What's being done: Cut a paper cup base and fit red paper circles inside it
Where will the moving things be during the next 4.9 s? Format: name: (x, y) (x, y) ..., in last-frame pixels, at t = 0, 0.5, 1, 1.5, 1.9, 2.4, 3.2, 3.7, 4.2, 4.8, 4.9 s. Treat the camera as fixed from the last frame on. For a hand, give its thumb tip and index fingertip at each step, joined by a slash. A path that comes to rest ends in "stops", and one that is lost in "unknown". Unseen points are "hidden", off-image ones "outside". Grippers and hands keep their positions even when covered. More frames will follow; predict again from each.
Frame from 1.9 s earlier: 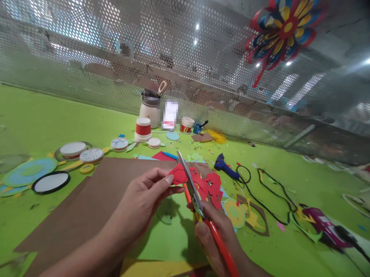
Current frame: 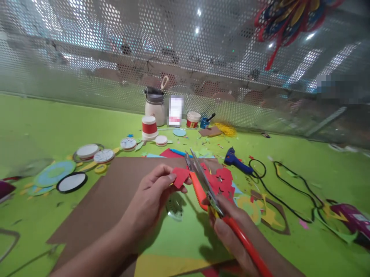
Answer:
scissors with red and yellow handles: (214, 205) (211, 217) stops
right hand: (211, 218)/(202, 210) (203, 238)/(193, 215) (198, 248)/(193, 217) (203, 238)/(194, 218) (201, 242)/(193, 219) (196, 249)/(192, 218) (200, 243)/(194, 217) (197, 242)/(194, 213) (197, 245)/(194, 215) stops

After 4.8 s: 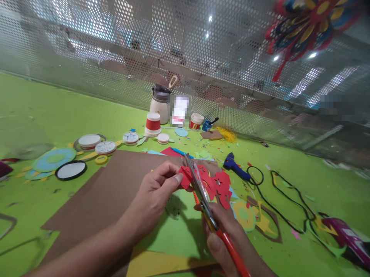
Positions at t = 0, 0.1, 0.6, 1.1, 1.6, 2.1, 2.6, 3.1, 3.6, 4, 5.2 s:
scissors with red and yellow handles: (210, 218) (210, 218) (210, 218) (210, 218) (210, 218) (209, 218) (228, 194) (231, 196) (227, 194) (213, 210) (214, 219)
small red paper circle: (185, 177) (185, 177) (185, 177) (185, 178) (185, 178) (185, 178) (197, 191) (207, 208) (201, 194) (185, 176) (188, 179)
left hand: (185, 175)/(186, 183) (184, 175)/(185, 182) (185, 173)/(185, 182) (185, 175)/(186, 182) (185, 174)/(187, 180) (184, 174)/(184, 183) (200, 190)/(196, 195) (204, 205)/(202, 213) (205, 193)/(198, 200) (187, 175)/(185, 181) (189, 179)/(186, 186)
right hand: (199, 240)/(193, 212) (198, 241)/(193, 211) (205, 237)/(191, 214) (206, 239)/(193, 218) (205, 236)/(194, 220) (207, 233)/(195, 220) (215, 199)/(211, 191) (214, 202)/(212, 185) (215, 198)/(209, 187) (209, 222)/(197, 214) (210, 229)/(197, 211)

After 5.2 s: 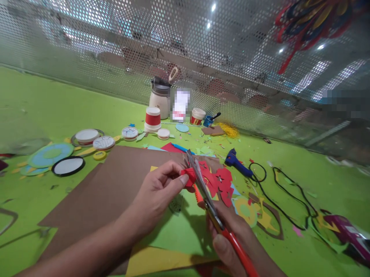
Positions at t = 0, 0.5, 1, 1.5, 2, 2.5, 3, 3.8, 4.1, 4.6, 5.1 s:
scissors with red and yellow handles: (216, 218) (216, 218) (215, 217) (215, 217) (214, 217) (214, 216) (214, 215) (213, 215) (212, 214) (224, 198) (228, 198)
small red paper circle: (189, 177) (189, 178) (189, 178) (189, 178) (189, 178) (189, 177) (189, 178) (189, 177) (189, 177) (194, 184) (205, 207)
left hand: (190, 177)/(186, 184) (190, 176)/(185, 185) (189, 176)/(184, 185) (190, 176)/(186, 185) (190, 175)/(187, 184) (191, 176)/(188, 185) (191, 176)/(189, 186) (191, 176)/(189, 183) (191, 176)/(189, 182) (202, 185)/(194, 192) (215, 208)/(207, 214)
right hand: (212, 229)/(197, 209) (213, 233)/(198, 209) (214, 232)/(197, 208) (214, 232)/(197, 210) (214, 232)/(198, 210) (219, 231)/(196, 210) (214, 232)/(194, 216) (213, 232)/(195, 213) (213, 234)/(195, 215) (215, 207)/(209, 200) (213, 208)/(209, 189)

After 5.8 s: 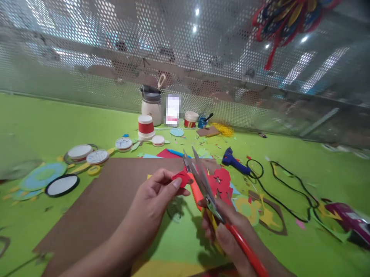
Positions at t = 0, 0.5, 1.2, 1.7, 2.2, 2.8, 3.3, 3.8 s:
scissors with red and yellow handles: (214, 210) (210, 218) (211, 220) (211, 221) (212, 219) (213, 217) (213, 220) (212, 221)
left hand: (183, 179)/(182, 186) (184, 181)/(182, 188) (186, 182)/(182, 188) (185, 182)/(183, 189) (181, 181)/(186, 192) (184, 184)/(186, 195) (187, 187)/(187, 194) (187, 186)/(187, 192)
right hand: (213, 217)/(197, 207) (208, 235)/(191, 213) (210, 239)/(194, 218) (210, 238)/(194, 214) (208, 236)/(194, 216) (211, 235)/(195, 220) (211, 240)/(194, 221) (209, 242)/(193, 223)

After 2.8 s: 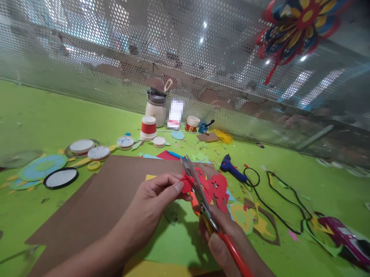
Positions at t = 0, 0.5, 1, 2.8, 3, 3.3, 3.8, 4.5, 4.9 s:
scissors with red and yellow handles: (210, 219) (210, 222) (209, 223) (208, 221) (208, 221) (208, 221) (208, 221) (209, 220) (225, 201)
small red paper circle: (187, 184) (185, 186) (183, 185) (184, 185) (184, 185) (184, 185) (184, 185) (184, 185) (199, 224)
left hand: (185, 184)/(186, 195) (187, 187)/(186, 194) (187, 186)/(186, 192) (187, 186)/(187, 190) (188, 187)/(188, 192) (189, 186)/(188, 191) (188, 186)/(187, 192) (188, 186)/(188, 193) (207, 225)/(200, 233)
right hand: (207, 235)/(192, 222) (208, 240)/(190, 223) (206, 242)/(189, 224) (211, 236)/(188, 212) (208, 235)/(189, 213) (209, 235)/(188, 213) (208, 236)/(190, 214) (207, 232)/(195, 226) (209, 216)/(206, 197)

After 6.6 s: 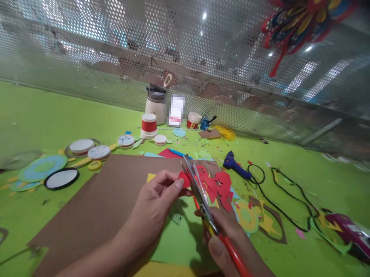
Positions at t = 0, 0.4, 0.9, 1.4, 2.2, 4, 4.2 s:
right hand: (200, 242)/(191, 220) (194, 250)/(191, 227) (201, 245)/(192, 224) (205, 240)/(194, 222) (207, 240)/(192, 222) (207, 242)/(192, 224) (209, 245)/(192, 224)

